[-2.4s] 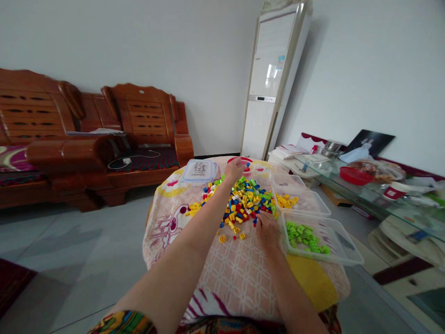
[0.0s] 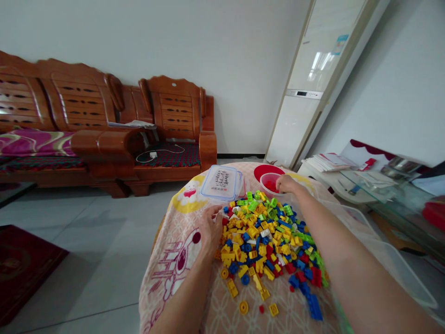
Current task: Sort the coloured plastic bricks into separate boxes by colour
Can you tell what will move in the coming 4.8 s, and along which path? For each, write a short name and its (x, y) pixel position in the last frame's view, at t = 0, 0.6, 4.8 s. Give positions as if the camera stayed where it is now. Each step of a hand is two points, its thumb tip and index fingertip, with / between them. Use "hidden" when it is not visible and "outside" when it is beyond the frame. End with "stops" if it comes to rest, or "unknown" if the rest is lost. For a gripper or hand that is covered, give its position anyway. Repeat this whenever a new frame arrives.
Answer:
right hand: (279, 188)/(278, 188) (335, 201)/(329, 200) (320, 254)/(317, 240)

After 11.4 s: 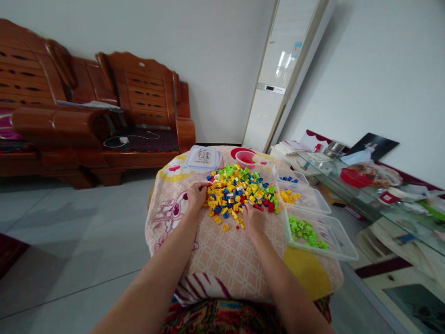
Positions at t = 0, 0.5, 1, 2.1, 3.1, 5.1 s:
right hand: (244, 207)/(244, 207) (256, 206)/(253, 204) (286, 183)/(287, 177) (263, 206)/(263, 200) (268, 210)/(266, 207) (265, 208)/(261, 205)

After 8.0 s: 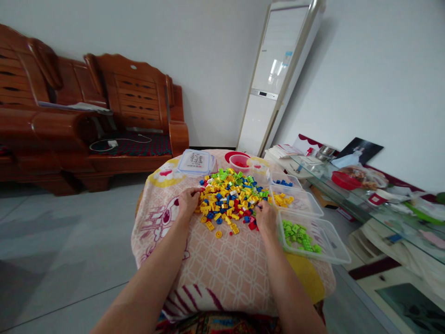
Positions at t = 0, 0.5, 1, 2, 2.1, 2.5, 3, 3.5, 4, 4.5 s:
small blue brick: (256, 209) (285, 172) hidden hidden hidden hidden hidden hidden hidden hidden
right hand: (258, 207)/(256, 206) (282, 179)/(281, 173) (261, 217)/(255, 214) (257, 223)/(255, 220) (257, 224)/(256, 220) (258, 224)/(257, 220) (260, 225)/(257, 220) (262, 221)/(260, 220) unknown

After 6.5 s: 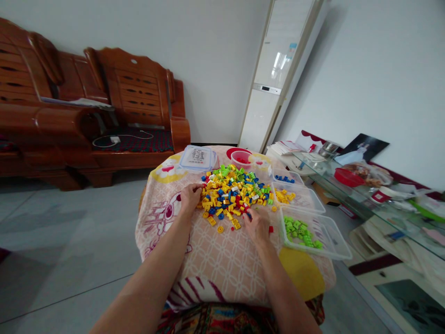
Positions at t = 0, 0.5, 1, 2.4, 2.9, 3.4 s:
small blue brick: (248, 215) (265, 197) hidden hidden hidden hidden
small blue brick: hidden hidden hidden (256, 200) (254, 203) (286, 168)
right hand: (246, 213)/(246, 213) (265, 196)/(264, 195) (274, 189)/(272, 185) (259, 206)/(255, 200) (257, 205)/(253, 205) (283, 175)/(283, 169)

